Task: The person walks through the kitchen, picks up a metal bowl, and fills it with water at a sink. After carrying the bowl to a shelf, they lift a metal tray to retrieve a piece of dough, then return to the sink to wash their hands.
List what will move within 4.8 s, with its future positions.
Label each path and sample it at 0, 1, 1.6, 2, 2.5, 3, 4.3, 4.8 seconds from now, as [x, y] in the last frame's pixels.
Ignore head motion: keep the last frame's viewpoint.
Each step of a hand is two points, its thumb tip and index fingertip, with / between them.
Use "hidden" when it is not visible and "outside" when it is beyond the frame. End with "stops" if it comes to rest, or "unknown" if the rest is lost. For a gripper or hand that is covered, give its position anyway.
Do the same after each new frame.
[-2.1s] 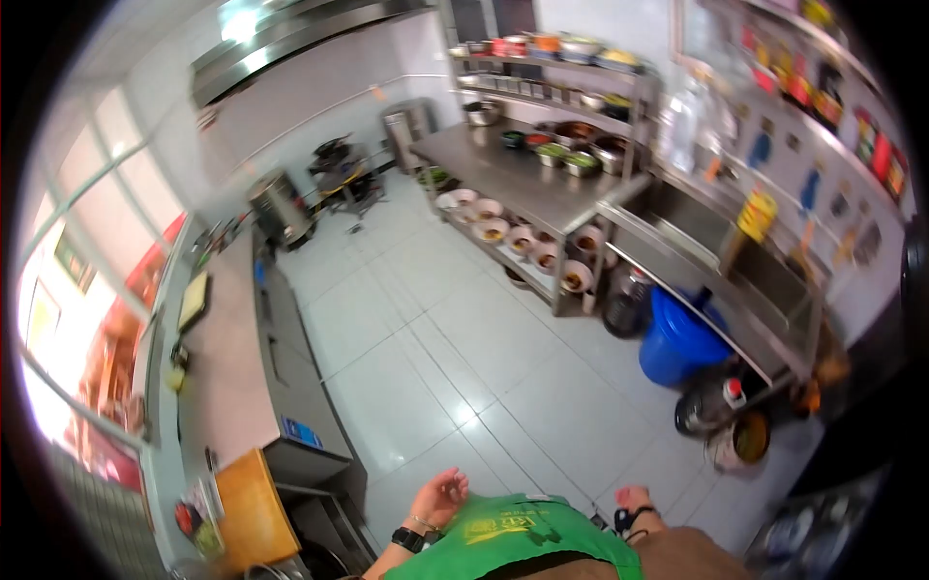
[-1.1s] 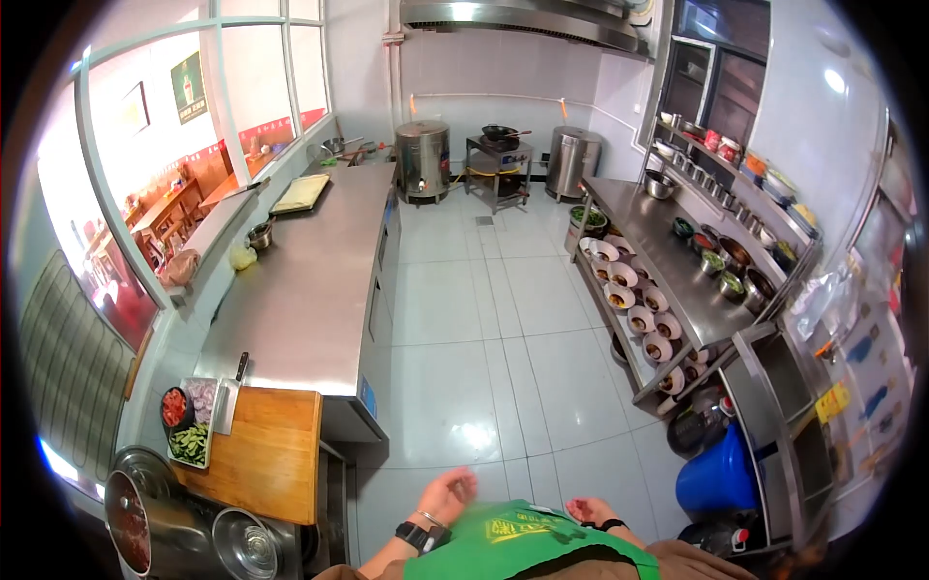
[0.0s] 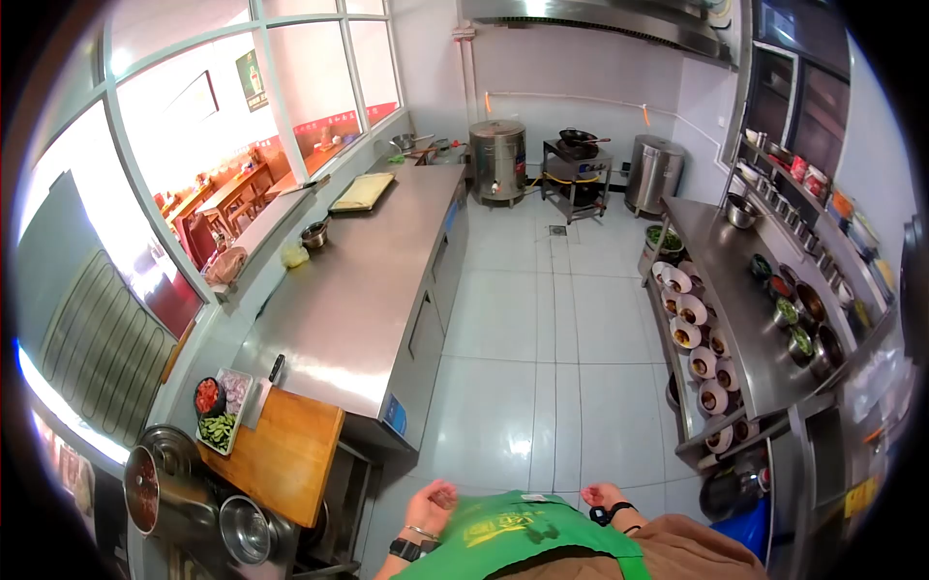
left hand: [440, 482]/[442, 480] [412, 507]/[413, 508] [408, 502]/[411, 504] [409, 513]/[412, 513] [406, 512]/[409, 513] [411, 513]/[414, 505] [414, 507]/[421, 509] [407, 510]/[413, 513]
right hand: [590, 482]/[585, 485] [560, 463]/[556, 467] [564, 468]/[559, 474] [570, 475]/[565, 480] [562, 470]/[557, 476] [566, 476]/[562, 480] [570, 478]/[566, 484] [560, 477]/[557, 484]

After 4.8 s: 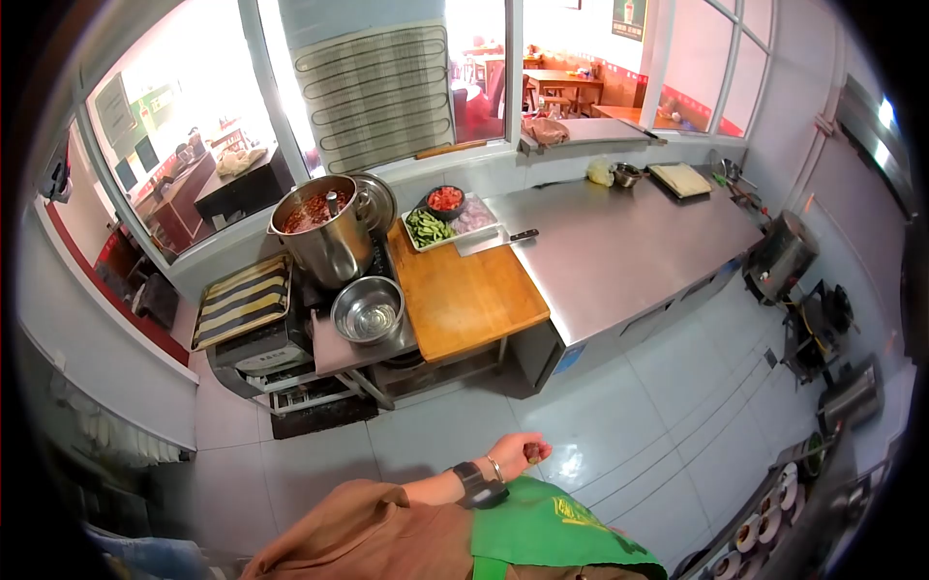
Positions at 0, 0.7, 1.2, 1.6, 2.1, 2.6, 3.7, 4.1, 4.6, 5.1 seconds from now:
small piece of food: [533, 451] [537, 380] [550, 388] [553, 382] [537, 373] [589, 355] [725, 449] [785, 492] [668, 425] [689, 437]
left hand: [539, 432]/[539, 438] [539, 387]/[541, 364] [542, 385]/[548, 373] [543, 385]/[549, 375] [525, 370]/[538, 373] [578, 341]/[586, 333] outside/[746, 572] [788, 490]/[781, 499] [672, 405]/[669, 430] [691, 425]/[691, 438]
right hand: [611, 521]/[604, 524] [613, 523]/[608, 524] [613, 526]/[608, 525] [614, 525]/[608, 525] [612, 525]/[607, 524] [617, 524]/[611, 524] [616, 534]/[613, 533] [621, 535]/[617, 534] [632, 552]/[629, 550] [643, 535]/[639, 533]

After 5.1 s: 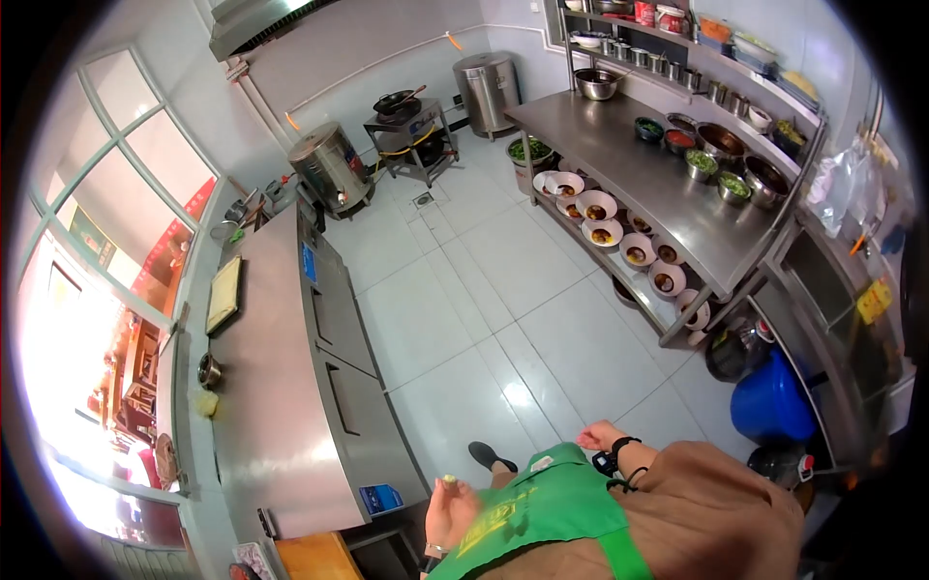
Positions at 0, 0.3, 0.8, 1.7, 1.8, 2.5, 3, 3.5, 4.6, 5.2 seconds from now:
small piece of food: [449, 481] [411, 424] [367, 367] [357, 266] [364, 256] [389, 202] [405, 184] [401, 188] [468, 297] [530, 507]
left hand: [434, 476]/[449, 481] [399, 416]/[410, 423] [360, 360]/[365, 367] [352, 266]/[358, 267] [358, 256]/[365, 257] [384, 202]/[388, 204] [405, 185]/[399, 190] [400, 189]/[397, 194] [469, 298]/[460, 290] [549, 500]/[529, 507]
right hand: [583, 425]/[580, 430] [591, 409]/[587, 413] [499, 390]/[500, 397] [481, 292]/[481, 297] [489, 287]/[489, 291] [482, 276]/[483, 278] [496, 344]/[492, 341] [473, 290]/[469, 293] [445, 445]/[442, 439] [478, 558]/[479, 555]

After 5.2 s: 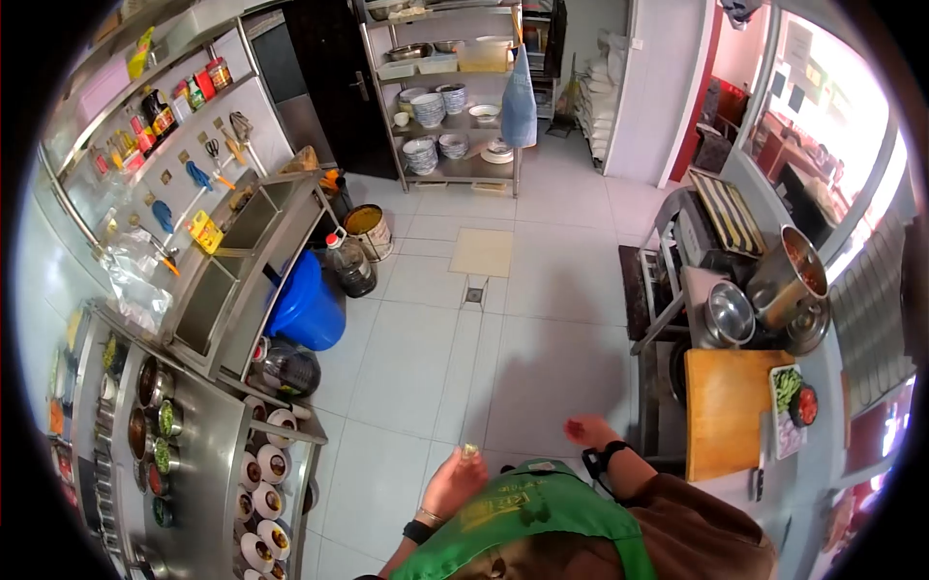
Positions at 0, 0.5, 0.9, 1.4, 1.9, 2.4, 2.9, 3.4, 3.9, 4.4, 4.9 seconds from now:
small piece of food: [470, 452] [464, 307] [409, 137] hidden hidden hidden hidden hidden hidden hidden hidden
left hand: [452, 447]/[471, 453] [451, 307]/[462, 307] [401, 136]/[408, 135] [449, 28]/[454, 23] [447, 16]/[450, 13] [419, 22]/[420, 22] [417, 17]/[418, 18] [405, 20]/[406, 21] [388, 23]/[389, 23] [390, 21]/[390, 22] [411, 2]/[414, 2]
right hand: [572, 416]/[569, 418] [554, 341]/[552, 343] [535, 261]/[532, 263] [538, 175]/[536, 176] [511, 69]/[511, 69] outside outside outside outside outside outside

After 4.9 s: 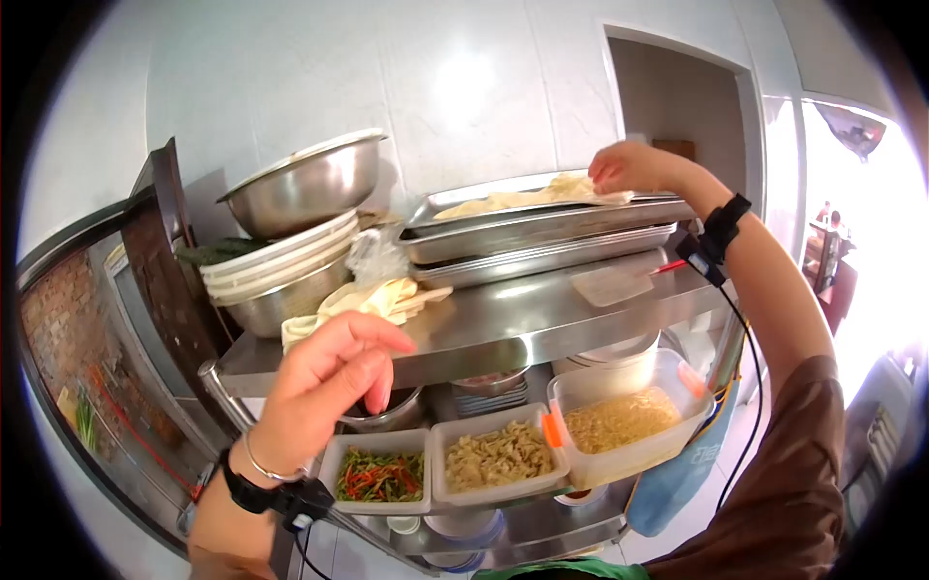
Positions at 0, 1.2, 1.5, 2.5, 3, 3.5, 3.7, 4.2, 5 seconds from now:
deep steel tray with dough: [530, 200] [573, 119] [662, 61] [689, 184] [715, 181] [715, 192] [720, 205] [724, 194] [704, 179]
large steel tray lined with cream cloth: [537, 228] [597, 202] [593, 169] [516, 224] [534, 212] [541, 221] [539, 215] [510, 209] [455, 137]
small steel tray: hidden hidden [575, 217] hidden hidden hidden hidden hidden [523, 181]
left hand: [386, 355]/[406, 344] [500, 230]/[487, 211] [496, 161]/[472, 152] [504, 243]/[532, 202] [501, 203]/[565, 164] [515, 235]/[566, 194] [516, 227]/[561, 181] [547, 255]/[565, 240] [518, 167]/[515, 165]
right hand: [598, 185]/[595, 175] [664, 79]/[689, 86] [826, 88]/[824, 83] [861, 193]/[858, 185] [881, 219]/[878, 204] [881, 209]/[881, 192] [874, 211]/[872, 189] [858, 185]/[854, 165] [851, 181]/[847, 173]

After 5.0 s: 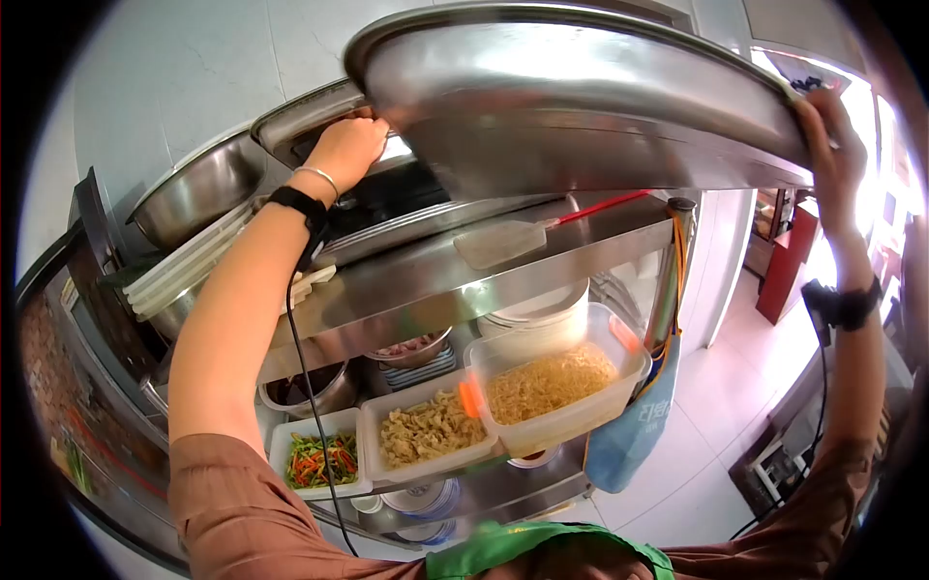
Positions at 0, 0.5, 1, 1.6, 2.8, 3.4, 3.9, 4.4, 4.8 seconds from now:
deep steel tray with dough: [581, 109] [446, 158] [428, 193] [458, 192] [452, 201] stops
large steel tray lined with cream cloth: [319, 113] [423, 70] [425, 71] [442, 138] [410, 155] [405, 175] [437, 161] [458, 153] [449, 147]
small steel tray: [392, 145] [395, 127] [399, 136] [432, 175] [411, 191] hidden hidden hidden hidden
left hand: [381, 132]/[379, 130] [354, 131]/[356, 127] [348, 124]/[351, 116] [371, 192]/[391, 166] [346, 221]/[349, 204] [290, 235]/[289, 199] [314, 234]/[308, 173] [343, 242]/[346, 175] [471, 492]/[483, 487]
right hand: [799, 106]/[794, 98] [541, 96]/[577, 90] [497, 153]/[518, 141] [515, 181]/[504, 165] [472, 145]/[477, 118] [497, 150]/[505, 138] [563, 147]/[566, 137] [579, 198]/[573, 165] [586, 462]/[568, 456]

